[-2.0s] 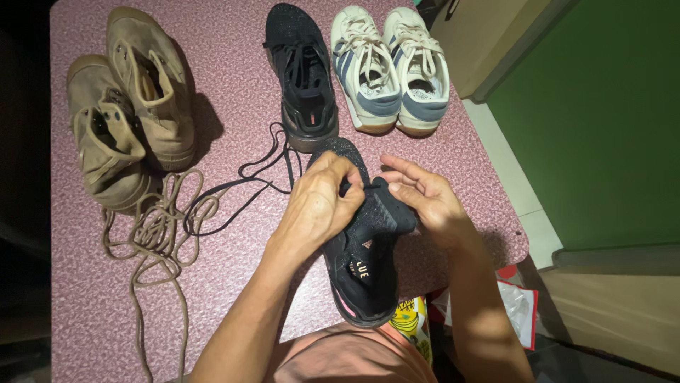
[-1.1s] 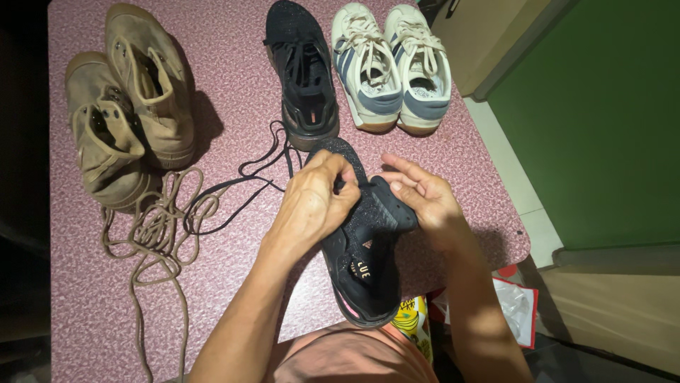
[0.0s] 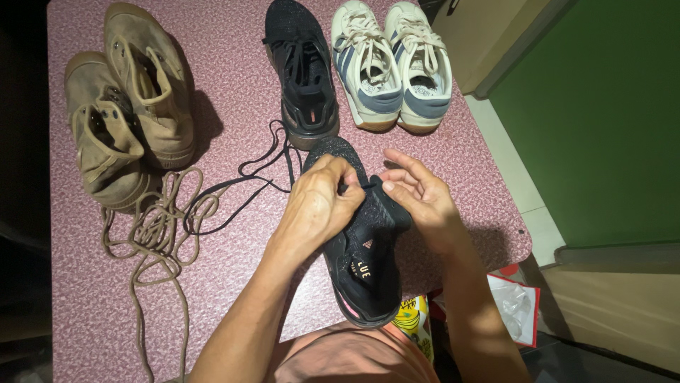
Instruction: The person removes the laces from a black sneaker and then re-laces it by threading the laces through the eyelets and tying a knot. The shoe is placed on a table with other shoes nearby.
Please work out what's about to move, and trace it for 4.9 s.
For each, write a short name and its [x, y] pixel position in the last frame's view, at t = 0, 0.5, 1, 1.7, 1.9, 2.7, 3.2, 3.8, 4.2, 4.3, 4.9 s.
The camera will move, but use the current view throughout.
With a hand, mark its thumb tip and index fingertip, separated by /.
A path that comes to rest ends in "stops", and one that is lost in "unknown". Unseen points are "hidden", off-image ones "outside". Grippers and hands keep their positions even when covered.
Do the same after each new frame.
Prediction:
black shoelace: [255, 178] [256, 177] [257, 178] [257, 179] [257, 178] [260, 177] [289, 186] [290, 188] [282, 186] [349, 183] [363, 185]
left hand: [354, 187]/[348, 184] [354, 182]/[347, 177] [354, 182]/[348, 177] [356, 185]/[348, 185] [361, 186]/[352, 186] [370, 191]/[361, 182] [368, 191]/[360, 181] [364, 190]/[357, 183] [355, 187]/[348, 181] [348, 182]/[342, 178] [330, 172]/[326, 168]
right hand: [389, 188]/[386, 154] [386, 188]/[381, 159] [383, 193]/[380, 160] [385, 188]/[379, 159] [385, 197]/[380, 162] [393, 180]/[395, 150] [495, 160]/[510, 132] [429, 191]/[426, 166] [394, 175]/[387, 151] [419, 168]/[417, 141] [477, 163]/[479, 138]

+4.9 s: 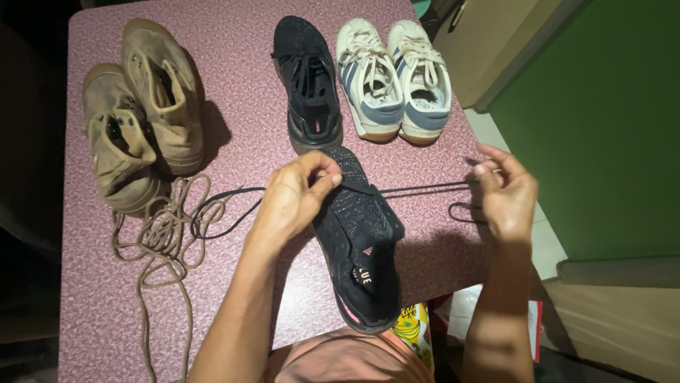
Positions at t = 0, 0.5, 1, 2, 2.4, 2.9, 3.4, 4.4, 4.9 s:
black knit sneaker: [359, 239] [358, 242] [356, 241] [356, 241] [356, 241] [356, 241] [356, 241] [371, 226] [352, 235]
black shoelace: [367, 191] [364, 192] [348, 177] [350, 179] [356, 179] [362, 182] [362, 178] [385, 191] [355, 195]
left hand: [335, 178]/[332, 174] [352, 184]/[348, 176] [325, 176]/[325, 169] [329, 180]/[333, 172] [332, 183]/[335, 176] [314, 170]/[326, 162] [292, 156]/[301, 154] [359, 196]/[367, 196] [329, 212]/[332, 212]
right hand: [478, 172]/[480, 148] [389, 174]/[379, 146] [371, 170]/[358, 143] [374, 172]/[364, 155] [409, 170]/[401, 143] [420, 176]/[410, 153] [480, 167]/[474, 139] [405, 192]/[410, 210] [386, 177]/[386, 190]

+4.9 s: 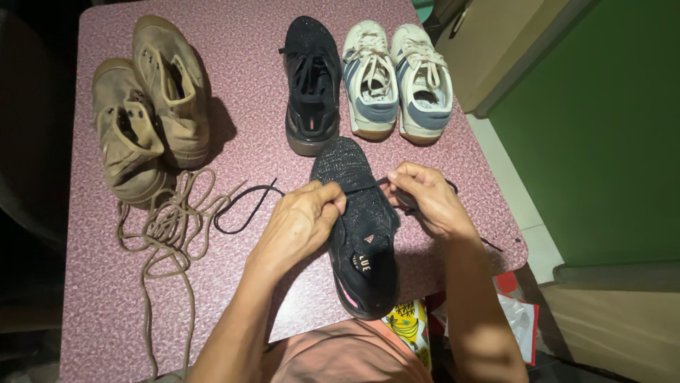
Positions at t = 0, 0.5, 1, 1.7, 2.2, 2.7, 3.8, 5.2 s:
black shoelace: [361, 188] [346, 173] [335, 166] [369, 175] [366, 168] [369, 171] [346, 180] [429, 174]
left hand: [336, 203]/[338, 204] [334, 171]/[342, 138] [319, 160]/[326, 121] [310, 169]/[318, 159] [321, 165]/[328, 158] [318, 170]/[324, 167] [326, 176]/[328, 169] [322, 182]/[332, 180]
right hand: [392, 173]/[392, 186] [350, 154]/[332, 132] [341, 158]/[321, 135] [400, 143]/[393, 109] [385, 149]/[376, 123] [391, 146]/[380, 117] [351, 175]/[348, 174] [355, 179]/[353, 175]

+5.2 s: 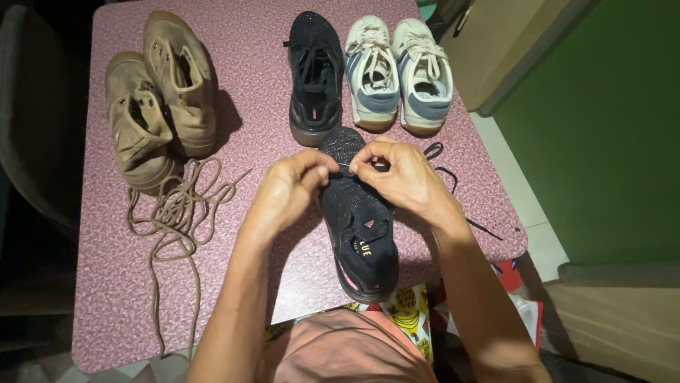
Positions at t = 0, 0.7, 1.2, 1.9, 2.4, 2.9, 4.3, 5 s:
black shoelace: [430, 165] [427, 168] [428, 168] [425, 170] [413, 174] [360, 176] [362, 175] [347, 182]
left hand: [324, 172]/[335, 170] [331, 191]/[327, 194] [322, 193]/[325, 174] [319, 184]/[324, 178] [270, 161]/[274, 160] [314, 183]/[309, 182] [331, 197]/[313, 190] [234, 227]/[250, 218]
right hand: [358, 169]/[356, 165] [352, 180]/[352, 175] [344, 185]/[345, 183] [338, 188]/[342, 185] [341, 188]/[333, 172] [359, 180]/[337, 147] [368, 204]/[369, 143] [375, 202]/[373, 144]

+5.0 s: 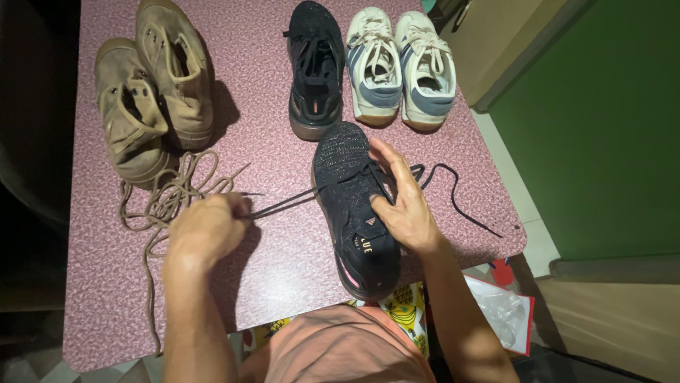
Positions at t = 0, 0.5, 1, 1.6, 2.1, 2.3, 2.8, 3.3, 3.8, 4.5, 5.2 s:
black shoelace: [345, 179] [354, 176] [349, 176] [364, 173] [378, 154] [382, 164] [384, 136] [380, 136] [404, 140] [433, 217] [384, 200]
left hand: [231, 222]/[247, 214] [321, 182]/[311, 187] [259, 171]/[266, 188] [294, 147]/[306, 159] [367, 147]/[377, 136] [382, 153]/[388, 163] [374, 123]/[375, 132] [362, 119]/[372, 119] [378, 131]/[372, 121] [447, 186]/[467, 154] [553, 370]/[578, 305]
right hand: [374, 200]/[374, 141] [372, 200]/[374, 141] [384, 190]/[387, 157] [411, 144]/[406, 115] [400, 129]/[381, 109] [379, 140]/[362, 114] [371, 174]/[387, 109] [360, 167]/[353, 150] [417, 95]/[395, 87] [435, 179]/[419, 125] [474, 238]/[453, 236]

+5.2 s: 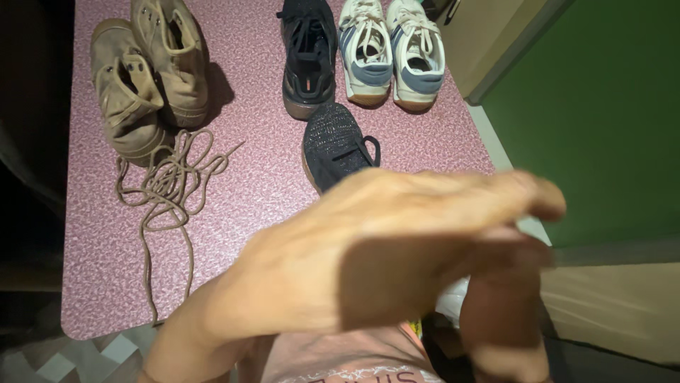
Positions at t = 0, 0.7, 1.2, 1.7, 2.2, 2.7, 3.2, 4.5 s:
black shoelace: [369, 151] [407, 147] [386, 138] [366, 155] [374, 158] [402, 157] [349, 149] [356, 134]
left hand: [510, 268]/[530, 207] [377, 167]/[367, 123] [287, 127]/[297, 126] [191, 137]/[205, 132] [304, 142]/[306, 124] [392, 151]/[390, 165] [328, 106]/[329, 121] [348, 117]/[338, 121]
right hand: [455, 195]/[437, 197] [458, 157]/[420, 175] [497, 149]/[465, 162] [511, 166]/[493, 170] [458, 160]/[432, 165] [487, 131]/[459, 139] [413, 162]/[414, 128] [390, 142]/[377, 109]

